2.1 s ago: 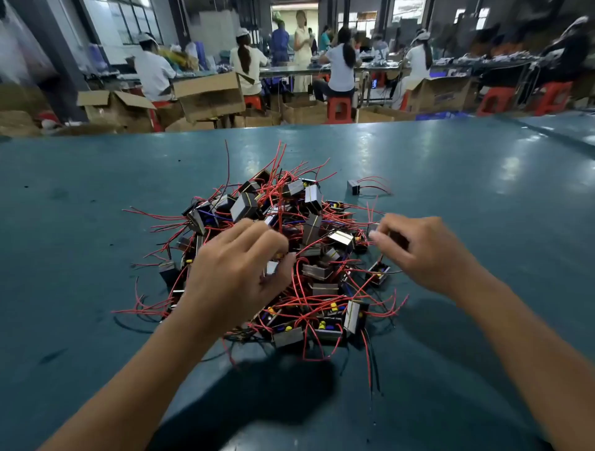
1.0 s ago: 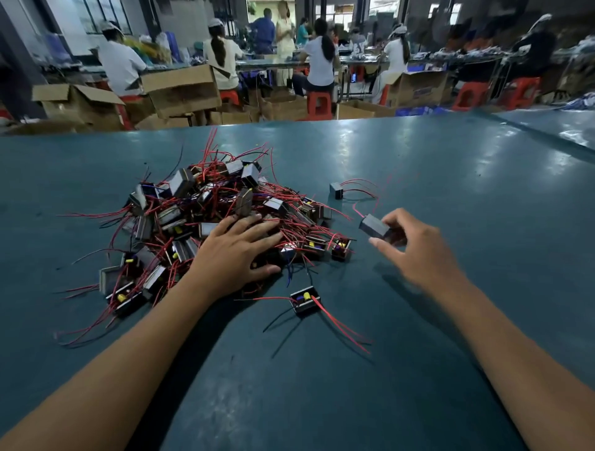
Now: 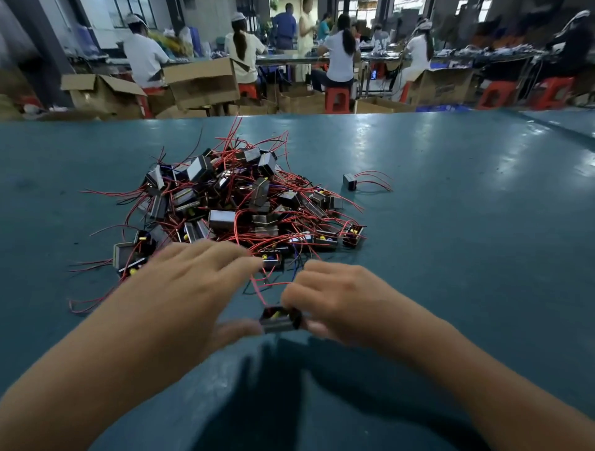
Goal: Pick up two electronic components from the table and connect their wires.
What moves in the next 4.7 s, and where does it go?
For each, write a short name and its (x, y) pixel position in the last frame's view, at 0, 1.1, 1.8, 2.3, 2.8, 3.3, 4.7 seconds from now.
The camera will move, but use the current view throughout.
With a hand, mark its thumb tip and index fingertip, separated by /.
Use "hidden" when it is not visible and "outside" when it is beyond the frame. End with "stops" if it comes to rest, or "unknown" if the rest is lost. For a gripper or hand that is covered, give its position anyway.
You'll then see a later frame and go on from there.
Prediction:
black electronic module with red and black wires: (280, 319) hidden (242, 305) (241, 306) (249, 309) hidden (255, 310)
left hand: (267, 339)/(270, 267) (284, 299)/(280, 286) (253, 311)/(260, 298) (260, 296)/(260, 297) (273, 292)/(259, 297) (275, 287)/(234, 296) (254, 314)/(254, 298)
right hand: (299, 318)/(294, 303) (317, 285)/(312, 267) (306, 281)/(312, 286) (306, 286)/(309, 286) (266, 315)/(267, 300) (336, 251)/(338, 254) (305, 315)/(310, 313)

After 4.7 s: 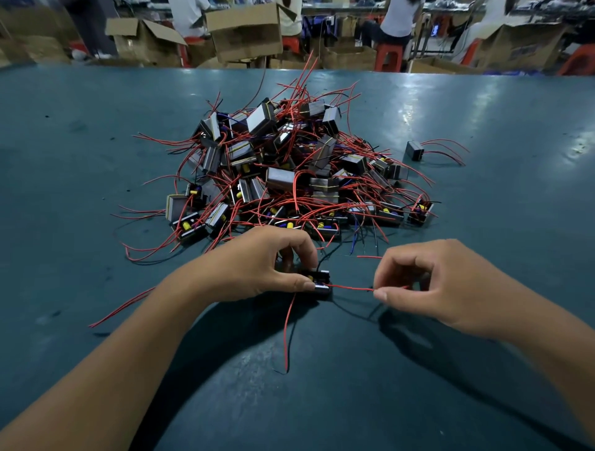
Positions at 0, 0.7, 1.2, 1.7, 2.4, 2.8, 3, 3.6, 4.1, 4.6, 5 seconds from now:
black electronic module with red and black wires: (314, 282) (321, 289) (323, 293) (323, 302) (326, 299) (324, 299) (324, 298) (327, 297) (329, 296) hidden hidden
black electronic module with red and black wires: (407, 263) (407, 263) (407, 263) (407, 263) (407, 263) (407, 263) (407, 263) (407, 263) (407, 263) (425, 265) (433, 270)
left hand: (313, 285)/(314, 269) (337, 280)/(332, 278) (325, 304)/(337, 282) (335, 321)/(323, 290) (347, 308)/(347, 290) (343, 311)/(344, 305) (342, 308)/(353, 303) (388, 276)/(375, 276) (365, 254)/(363, 259) (381, 245)/(384, 249) (393, 257)/(382, 255)
right hand: (376, 296)/(382, 294) (359, 343)/(361, 326) (409, 218)/(417, 220) (364, 279)/(368, 277) (369, 301)/(383, 293) (376, 276)/(386, 276) (370, 266)/(385, 266) (366, 251)/(374, 256) (376, 292)/(375, 281) (389, 263)/(388, 263) (396, 270)/(393, 264)

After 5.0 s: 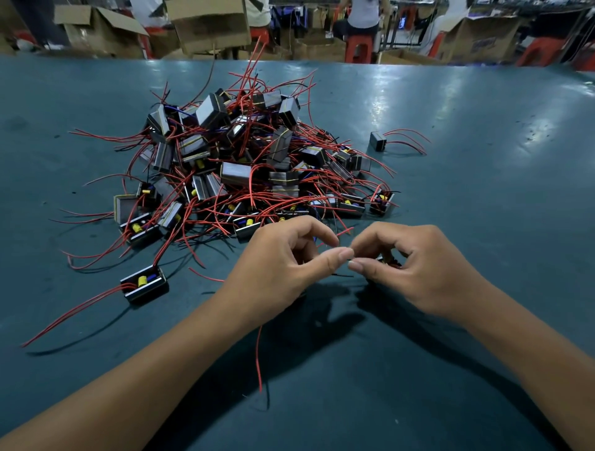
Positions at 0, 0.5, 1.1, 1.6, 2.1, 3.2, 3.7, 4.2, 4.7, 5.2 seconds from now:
black electronic module with red and black wires: (389, 260) (382, 277) (378, 292) (387, 295) (380, 289) (375, 291) (380, 290) (381, 288) hidden hidden
left hand: (347, 249)/(338, 248) (337, 247)/(332, 259) (339, 246)/(334, 259) (334, 256)/(332, 257) (335, 251)/(338, 255) (336, 253)/(339, 258) (347, 238)/(350, 233) (360, 237)/(339, 244) (350, 237)/(326, 256) (344, 249)/(348, 241)
right hand: (352, 262)/(349, 257) (355, 257)/(361, 261) (347, 253)/(351, 260) (357, 244)/(358, 247) (355, 246)/(350, 246) (348, 249)/(346, 248) (348, 248)/(347, 252) (346, 260)/(345, 261) (341, 258)/(345, 261) (341, 262)/(345, 261)

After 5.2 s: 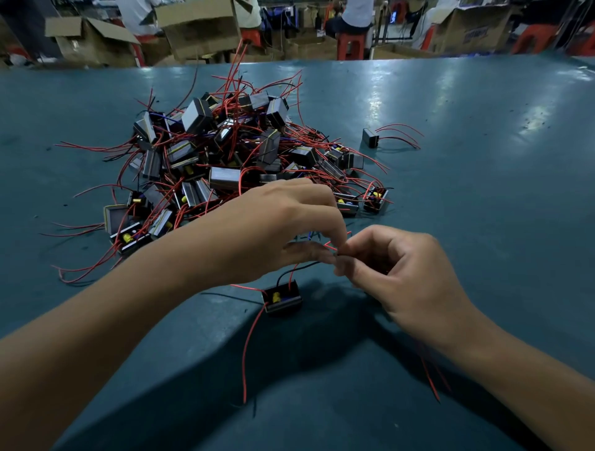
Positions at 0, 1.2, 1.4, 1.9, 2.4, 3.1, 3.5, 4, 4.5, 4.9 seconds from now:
left hand: (335, 250)/(339, 242) (333, 258)/(345, 246) (340, 262)/(344, 245) (341, 249)/(332, 251) (324, 251)/(344, 248) (342, 246)/(332, 256) (327, 251)/(344, 240) (341, 246)/(331, 241) (342, 249)/(338, 255) (334, 247)/(341, 243)

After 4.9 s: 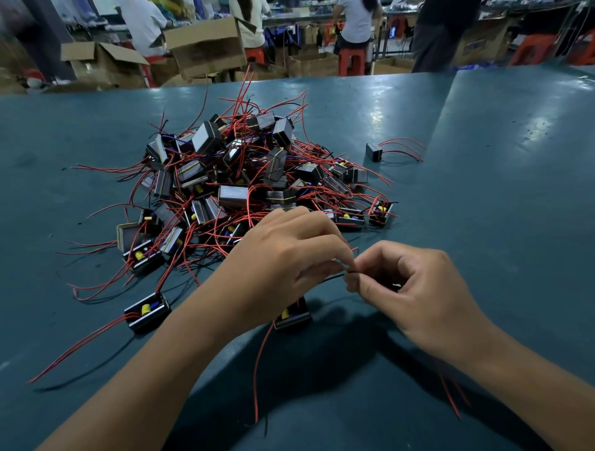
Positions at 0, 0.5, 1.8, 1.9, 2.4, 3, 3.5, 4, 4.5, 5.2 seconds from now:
left hand: (341, 264)/(348, 259) (346, 261)/(338, 263) (344, 263)/(335, 277) (339, 264)/(336, 284) (347, 267)/(344, 262) (338, 256)/(323, 285) (349, 264)/(336, 266) (330, 252)/(311, 290) (343, 270)/(343, 268) (342, 254)/(329, 287)

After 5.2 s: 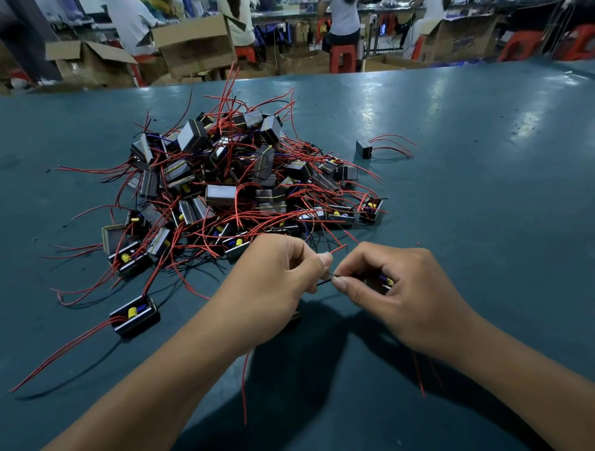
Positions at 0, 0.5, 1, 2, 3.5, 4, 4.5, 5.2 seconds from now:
black electronic module with red and black wires: (292, 317) (282, 316) (278, 317) (271, 317) (272, 319) (274, 324) (278, 321) (284, 316)
black electronic module with red and black wires: (383, 282) (381, 285) (381, 285) (377, 299) stops
left hand: (330, 252)/(317, 285) (332, 275)/(336, 266) (340, 260)/(324, 280) (324, 266)/(312, 249) (311, 241)/(315, 255) (326, 255)/(330, 270) (327, 258)/(331, 272) (330, 257)/(336, 272)
right hand: (337, 278)/(342, 282) (337, 284)/(339, 285) (336, 283)/(345, 289) (333, 281)/(337, 259) (343, 257)/(343, 269) (347, 250)/(348, 257) (343, 256)/(347, 261) (349, 260)/(351, 265)

